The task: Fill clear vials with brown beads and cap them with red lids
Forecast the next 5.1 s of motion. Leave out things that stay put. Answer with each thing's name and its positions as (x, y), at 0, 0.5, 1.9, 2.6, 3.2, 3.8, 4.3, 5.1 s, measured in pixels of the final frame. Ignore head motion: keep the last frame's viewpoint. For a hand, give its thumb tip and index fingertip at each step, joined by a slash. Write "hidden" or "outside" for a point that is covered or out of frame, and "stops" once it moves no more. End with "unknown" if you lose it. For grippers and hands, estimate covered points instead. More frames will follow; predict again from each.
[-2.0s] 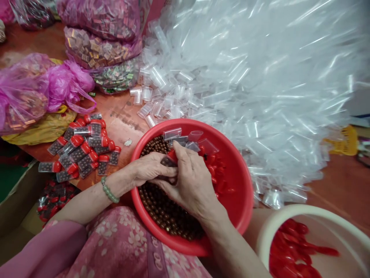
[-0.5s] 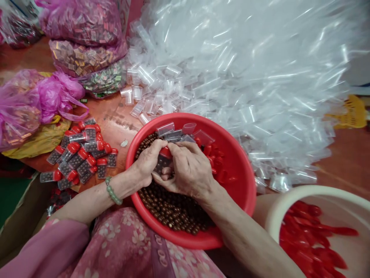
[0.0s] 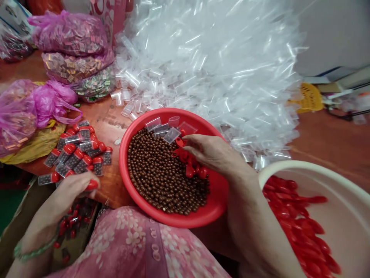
clear plastic vial: (172, 135) (172, 135) (164, 134) (163, 143) (163, 155) (162, 153) (159, 154) (156, 155)
left hand: (94, 176)/(94, 194) (79, 181)/(82, 177) (157, 124)/(157, 124) (158, 124)/(158, 125) (160, 155)/(164, 140) (165, 160)/(168, 144) (163, 158)/(165, 154) (161, 162)/(162, 161)
right hand: (184, 147)/(180, 144) (179, 154)/(173, 152) (164, 147)/(158, 145) (152, 168)/(145, 163) (162, 169)/(153, 153) (169, 162)/(159, 152) (179, 166)/(171, 150) (161, 162)/(165, 160)

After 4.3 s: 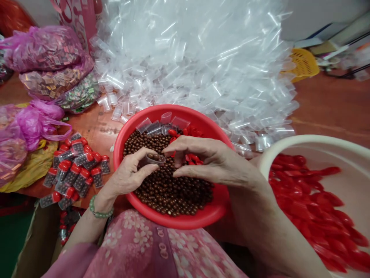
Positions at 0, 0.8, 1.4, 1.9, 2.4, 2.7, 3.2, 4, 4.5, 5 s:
clear plastic vial: (153, 160) (150, 163) (153, 160) (152, 157) (149, 158) (148, 158) (146, 154) (149, 154) (149, 156) (145, 156)
red lid: hidden hidden hidden (174, 152) (163, 147) (159, 155) (157, 151) (154, 145) (151, 151) (149, 150)
left hand: (157, 164)/(159, 158) (156, 168)/(158, 166) (156, 165)/(159, 162) (157, 163)/(159, 158) (159, 163)/(158, 160) (158, 160)/(154, 156) (158, 159)/(153, 154) (159, 160)/(158, 157) stops
right hand: (173, 173)/(162, 155) (155, 170)/(159, 166) (172, 184)/(176, 176) (177, 154)/(170, 148) (175, 142)/(172, 141) (171, 162)/(169, 161) (157, 156)/(157, 150) (157, 145)/(150, 138) (155, 151)/(147, 147) (149, 158)/(149, 148)

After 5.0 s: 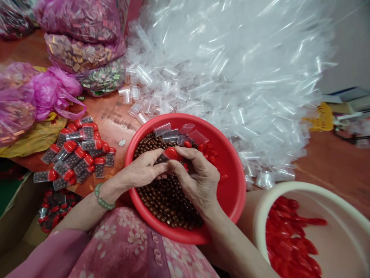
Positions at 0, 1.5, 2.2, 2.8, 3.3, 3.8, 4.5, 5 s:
clear plastic vial: (163, 158) (161, 158) (155, 174) hidden hidden hidden hidden hidden
red lid: (172, 154) (165, 150) hidden hidden hidden hidden hidden hidden
clear plastic vial: (170, 137) (170, 137) (170, 137) (170, 137) (168, 138) (170, 141) (166, 159) (163, 176)
left hand: (182, 166)/(175, 164) (172, 160)/(171, 159) (157, 149)/(159, 162) unknown
right hand: (168, 162)/(173, 152) (155, 167)/(164, 144) (146, 176)/(155, 150) (171, 138)/(168, 133) (170, 143)/(170, 138) (170, 147)/(168, 142) (154, 167)/(158, 165) (163, 170)/(165, 169)

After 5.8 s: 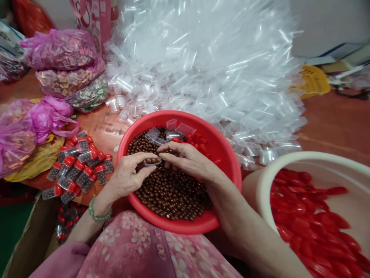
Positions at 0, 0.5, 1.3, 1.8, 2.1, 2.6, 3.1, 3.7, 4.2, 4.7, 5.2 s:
clear plastic vial: (150, 161) (147, 162) (137, 164) (144, 163) (147, 163) (149, 165) (150, 165) (145, 165) (137, 166) (132, 159) (133, 157)
red lid: hidden hidden (181, 142) (160, 148) (156, 156) (158, 159) (156, 162) (173, 151) (168, 145) (161, 152) (161, 153)
left hand: (156, 169)/(161, 161) (155, 167)/(157, 161) (157, 169)/(157, 160) (160, 172)/(161, 163) (161, 173)/(164, 162) (161, 174)/(160, 169) (160, 173)/(156, 171) (161, 174)/(162, 169) (160, 174)/(158, 166) (160, 164)/(156, 158) (158, 164)/(154, 156)
right hand: (159, 155)/(157, 156) (182, 141)/(180, 140) (179, 136)/(186, 136) (160, 148)/(159, 144) (156, 154)/(158, 155) (158, 155)/(163, 160) (156, 162)/(163, 167) (168, 151)/(168, 138) (167, 140)/(174, 129) (161, 155)/(169, 148) (160, 157)/(163, 147)

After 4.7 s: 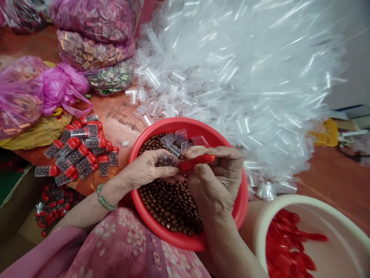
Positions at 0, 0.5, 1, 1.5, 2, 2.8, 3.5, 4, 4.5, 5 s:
clear plastic vial: (166, 161) (165, 159) (164, 159) (167, 160) (168, 155) (174, 164) (171, 161) (171, 162) stops
red lid: (195, 161) (187, 160) (182, 165) (178, 170) (191, 155) (194, 150) (180, 152) (177, 154) (176, 157) (174, 158)
left hand: (187, 173)/(178, 164) (179, 171)/(176, 161) (182, 171)/(179, 162) (179, 171)/(177, 165) (178, 166)/(180, 163) (179, 172)/(184, 168) (179, 173)/(188, 165) (176, 172)/(178, 169) unknown
right hand: (194, 164)/(208, 159) (186, 165)/(192, 155) unknown

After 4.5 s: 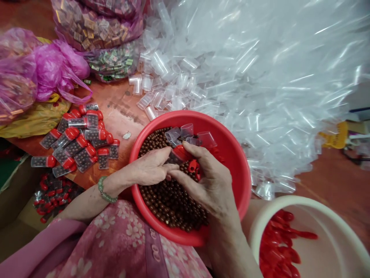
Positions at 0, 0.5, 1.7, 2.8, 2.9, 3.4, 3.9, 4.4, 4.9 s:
clear plastic vial: (173, 158) (173, 159) (165, 173) hidden hidden hidden hidden hidden hidden
red lid: (182, 153) (180, 154) (169, 154) hidden hidden hidden hidden hidden hidden
clear plastic vial: hidden hidden hidden hidden hidden (165, 162) (165, 164) (165, 167) (174, 166)
right hand: (170, 169)/(180, 144) (162, 168)/(177, 141) (156, 175)/(163, 151) (161, 143)/(160, 141) (158, 153)/(155, 148) (160, 170)/(161, 161) (158, 170)/(151, 167) (159, 181)/(155, 165) (175, 185)/(166, 171)

